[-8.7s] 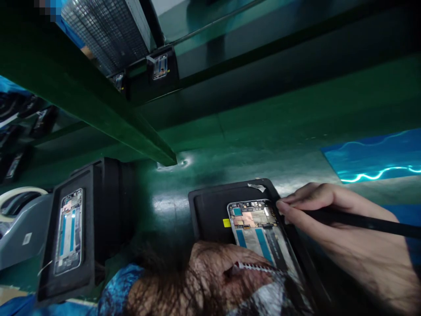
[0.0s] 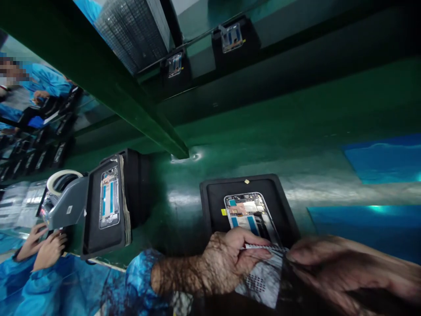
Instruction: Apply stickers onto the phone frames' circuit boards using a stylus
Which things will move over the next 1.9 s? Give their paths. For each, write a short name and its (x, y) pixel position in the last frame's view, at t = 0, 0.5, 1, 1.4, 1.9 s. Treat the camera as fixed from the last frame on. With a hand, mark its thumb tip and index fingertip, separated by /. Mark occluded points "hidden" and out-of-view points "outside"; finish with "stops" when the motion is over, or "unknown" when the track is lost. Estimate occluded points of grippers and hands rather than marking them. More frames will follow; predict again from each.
black stylus: hidden hidden (341, 212) (317, 205) (315, 211)
white sticker sheet: (263, 275) (263, 276) (266, 273) (266, 267) (264, 265)
left hand: (266, 252)/(265, 243) (263, 257)/(264, 247) (268, 261)/(270, 248) (268, 255)/(272, 246) (268, 253)/(273, 250)

